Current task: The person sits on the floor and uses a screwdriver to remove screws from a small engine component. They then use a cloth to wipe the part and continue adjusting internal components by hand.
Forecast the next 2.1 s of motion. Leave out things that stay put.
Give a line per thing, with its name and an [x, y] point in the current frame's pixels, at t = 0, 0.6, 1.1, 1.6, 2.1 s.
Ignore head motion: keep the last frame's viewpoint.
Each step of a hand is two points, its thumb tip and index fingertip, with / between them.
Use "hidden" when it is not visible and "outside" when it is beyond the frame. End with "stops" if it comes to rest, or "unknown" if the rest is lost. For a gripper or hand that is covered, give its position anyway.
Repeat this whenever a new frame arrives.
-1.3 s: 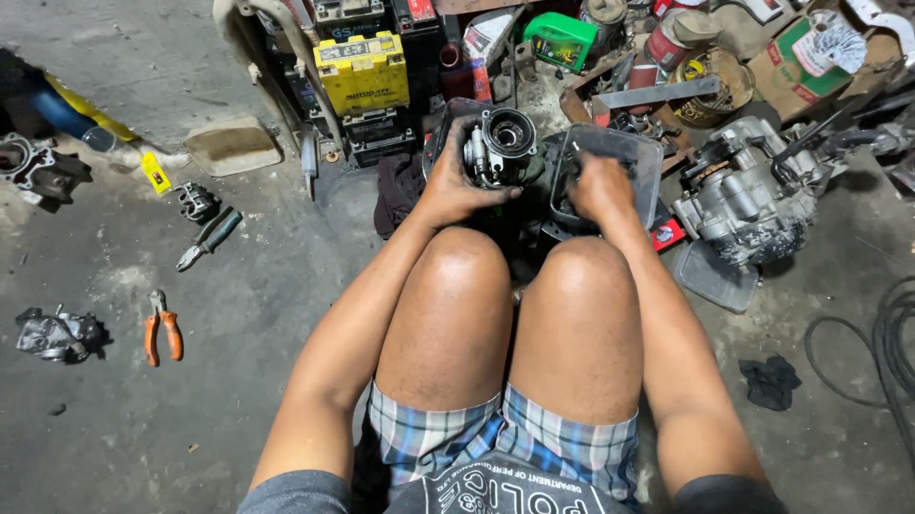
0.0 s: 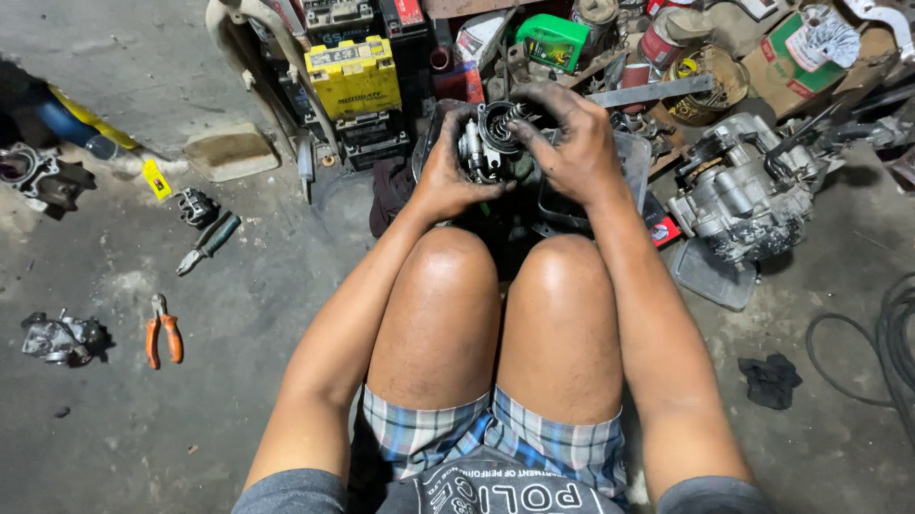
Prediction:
metal coil spring: [509, 121] [513, 116] [532, 119] [528, 132] [515, 134]
right hand: [510, 127]/[517, 89] [505, 131]/[515, 89] [521, 118]/[533, 84] [521, 145]/[530, 93] [520, 133]/[524, 84]

